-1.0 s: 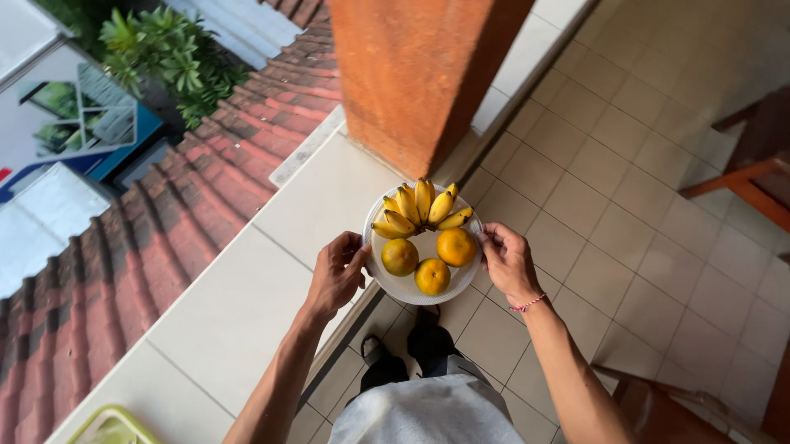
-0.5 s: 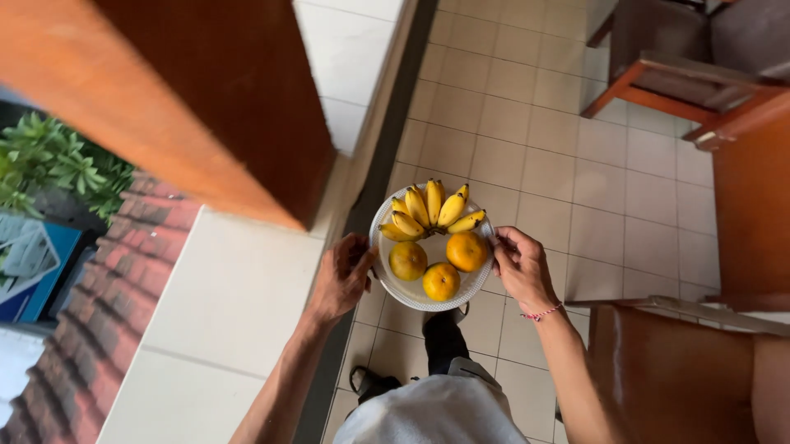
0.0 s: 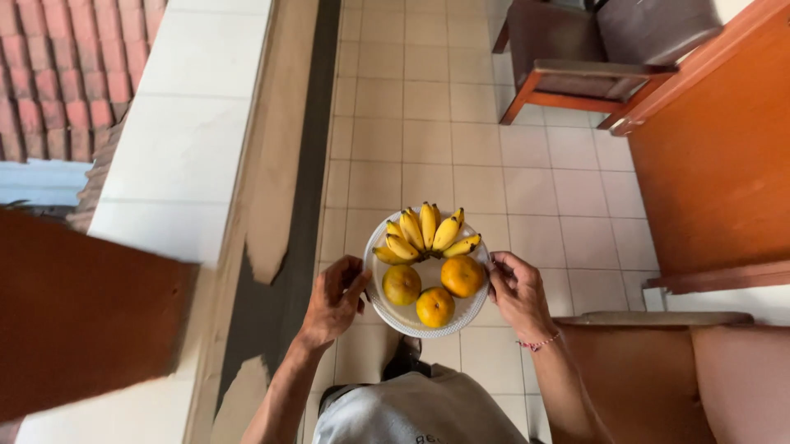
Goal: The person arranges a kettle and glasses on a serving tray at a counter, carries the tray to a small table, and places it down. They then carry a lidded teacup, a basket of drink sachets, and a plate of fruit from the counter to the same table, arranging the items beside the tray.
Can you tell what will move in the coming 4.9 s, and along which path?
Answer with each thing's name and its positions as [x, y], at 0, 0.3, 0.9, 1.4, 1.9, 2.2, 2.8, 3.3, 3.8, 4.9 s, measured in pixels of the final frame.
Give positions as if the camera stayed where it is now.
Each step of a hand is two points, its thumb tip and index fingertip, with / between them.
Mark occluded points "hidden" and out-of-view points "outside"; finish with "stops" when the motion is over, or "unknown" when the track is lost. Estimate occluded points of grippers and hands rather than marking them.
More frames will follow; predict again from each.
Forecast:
white plate of bananas and oranges: [427, 273] [440, 188] [419, 85] [417, 21] outside outside outside outside outside [698, 117]
left hand: [369, 269]/[372, 275] [384, 208]/[387, 216] [379, 120]/[380, 130] [379, 72]/[380, 84] [389, 19]/[389, 29] outside outside outside outside [642, 139]/[640, 138]
right hand: [488, 268]/[483, 267] [493, 214]/[487, 213] [481, 144]/[476, 141] [474, 101]/[470, 98] [477, 38]/[474, 37] [484, 6]/[480, 6] outside outside [617, 8]/[612, 18] [648, 184]/[644, 186]

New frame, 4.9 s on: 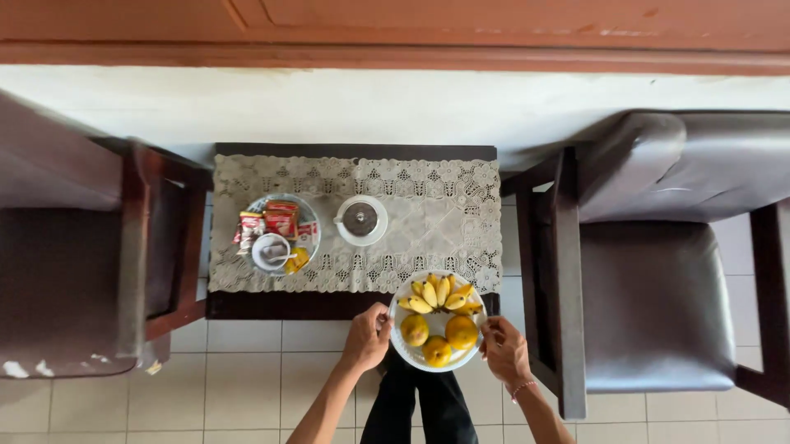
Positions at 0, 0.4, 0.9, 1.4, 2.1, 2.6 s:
white plate of bananas and oranges: [437, 321] [463, 243] [465, 220] [466, 223] [448, 237] [448, 237]
left hand: [392, 321]/[388, 320] [415, 256]/[412, 255] [420, 230]/[419, 228] [418, 232]/[416, 232] [412, 264]/[409, 257] [383, 373]/[384, 365]
right hand: [484, 327]/[481, 326] [493, 262]/[493, 264] [492, 242]/[491, 242] [491, 244]/[492, 244] [496, 260]/[495, 254] [467, 351]/[464, 339]

